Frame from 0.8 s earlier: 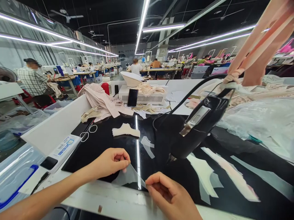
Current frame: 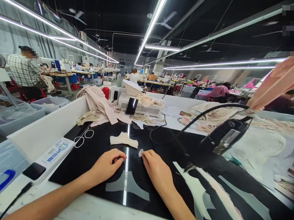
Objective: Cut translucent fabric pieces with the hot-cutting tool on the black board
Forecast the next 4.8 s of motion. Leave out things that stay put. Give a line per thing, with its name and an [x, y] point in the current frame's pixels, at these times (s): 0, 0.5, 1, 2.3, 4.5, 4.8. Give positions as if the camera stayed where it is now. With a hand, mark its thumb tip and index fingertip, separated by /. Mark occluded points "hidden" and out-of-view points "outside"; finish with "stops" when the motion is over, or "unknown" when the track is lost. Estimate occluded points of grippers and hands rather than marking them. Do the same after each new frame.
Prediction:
translucent Y-shaped fabric piece: [142, 153] [130, 163] [128, 170] [131, 167] [133, 186] [131, 182]
left hand: [122, 158]/[126, 160] [128, 168]/[126, 157] [126, 158]/[124, 159] [125, 155]/[122, 156] [141, 180]/[133, 184] [139, 176]/[134, 182]
right hand: [143, 155]/[140, 157] [130, 158]/[129, 168] [130, 158]/[128, 173] [139, 167]/[138, 172] [141, 181]/[140, 188] [143, 174]/[140, 177]

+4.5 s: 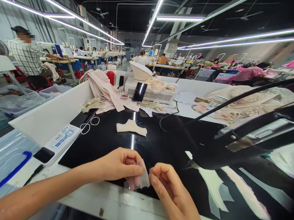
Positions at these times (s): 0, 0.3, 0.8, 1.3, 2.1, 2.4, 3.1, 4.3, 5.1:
black hot-cutting tool: [243, 139] [243, 139] [243, 139] [243, 139] [243, 139] [243, 139] [243, 139] [233, 140] [186, 128]
translucent Y-shaped fabric piece: [143, 176] [143, 176] [144, 168] [137, 172] [136, 172] [137, 172] [138, 165] [147, 184] [147, 184]
left hand: [153, 171]/[143, 173] [150, 167]/[143, 171] [138, 162]/[136, 155] [128, 165]/[127, 169] [128, 166]/[125, 169] [126, 162]/[126, 170] [140, 177]/[138, 175] [141, 187]/[135, 188] [141, 184]/[139, 183]
right hand: [151, 171]/[149, 177] [154, 164]/[150, 166] [149, 168]/[145, 168] [144, 172]/[139, 169] [143, 172]/[138, 170] [143, 171]/[138, 171] [143, 172]/[138, 170] [243, 138]/[224, 116] [170, 139]/[174, 126]

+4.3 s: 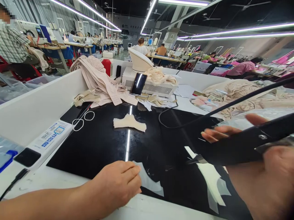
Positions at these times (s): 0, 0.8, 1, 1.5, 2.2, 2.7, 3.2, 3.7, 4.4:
black hot-cutting tool: [253, 141] [212, 132] [217, 132] [213, 133] [205, 131] [222, 134] [292, 175] [293, 177] [286, 175]
left hand: [139, 184]/[133, 185] [140, 183]/[137, 180] [141, 185]/[137, 182] [138, 182]/[136, 182] [138, 185]/[137, 181] [143, 187]/[139, 183] [141, 189]/[140, 180] [150, 186]/[150, 180] [145, 182]/[150, 179]
right hand: [260, 137]/[237, 111] [179, 140]/[183, 124] [186, 139]/[188, 124] [179, 138]/[182, 125] [173, 137]/[175, 123] [187, 140]/[188, 125] [247, 179]/[234, 152] [243, 182]/[228, 153] [233, 180]/[224, 152]

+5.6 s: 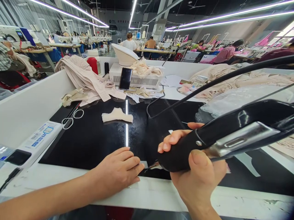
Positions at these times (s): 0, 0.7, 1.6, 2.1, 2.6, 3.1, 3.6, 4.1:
black hot-cutting tool: [227, 134] [224, 130] [219, 129] [219, 130] [223, 129] [227, 133] [230, 139] [152, 127]
left hand: [141, 177]/[143, 166] [143, 182]/[146, 167] [143, 182]/[147, 167] [144, 182]/[147, 167] [143, 183]/[147, 166] [142, 181]/[146, 166] [134, 172]/[143, 162] [102, 168]/[106, 160]
right hand: [190, 143]/[191, 126] [188, 138]/[190, 123] [184, 135]/[187, 122] [185, 136]/[188, 123] [185, 136]/[188, 123] [189, 140]/[191, 125] [190, 147]/[193, 130] [130, 133]/[140, 117]

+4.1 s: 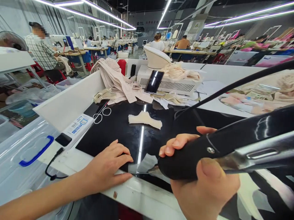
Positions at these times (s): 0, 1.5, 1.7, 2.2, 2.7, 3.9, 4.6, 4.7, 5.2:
black hot-cutting tool: [239, 148] [236, 140] [235, 140] [216, 135] [212, 143] [214, 140] outside [288, 142] [250, 132]
left hand: [129, 172]/[133, 164] [134, 171]/[139, 168] [131, 174]/[138, 170] [130, 176]/[136, 173] [129, 173]/[133, 170] [128, 169]/[134, 168] [142, 177]/[158, 164] [143, 175]/[160, 162] [146, 177]/[160, 158]
right hand: [199, 148]/[202, 130] [188, 147]/[190, 129] [190, 148]/[191, 129] [175, 143]/[178, 127] [178, 144]/[181, 126] [172, 147]/[176, 127] [218, 143]/[228, 130] [214, 140]/[225, 128] [198, 131]/[212, 122]

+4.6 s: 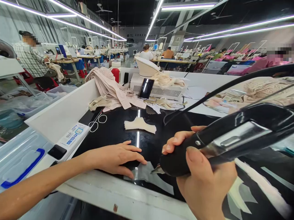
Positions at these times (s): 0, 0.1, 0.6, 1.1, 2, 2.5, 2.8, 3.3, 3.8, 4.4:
black hot-cutting tool: [227, 138] [224, 136] [206, 130] [202, 132] [198, 142] [233, 135] [232, 138] [216, 134] [209, 135] [208, 138]
translucent Y-shaped fabric piece: [147, 172] [147, 172] [147, 172] [147, 172] [147, 172] [145, 163] [141, 162] [139, 163] stops
translucent Y-shaped fabric piece: [147, 172] [147, 172] [147, 172] [147, 172] [147, 172] [145, 163] [142, 161] [139, 163] stops
left hand: [134, 179]/[148, 165] [135, 177]/[150, 163] [138, 179]/[150, 160] [138, 185]/[152, 160] [137, 189]/[152, 158] [130, 159]/[129, 161] [134, 153]/[138, 151] [140, 171]/[147, 160] [136, 188]/[148, 161] [136, 185]/[147, 162]
right hand: [184, 140]/[193, 130] [182, 139]/[191, 129] [173, 132]/[184, 124] [169, 133]/[181, 125] [163, 146]/[169, 134] [192, 135]/[201, 127] [190, 138]/[198, 128] [178, 135]/[188, 127] [172, 136]/[183, 129] [173, 142]/[181, 132]

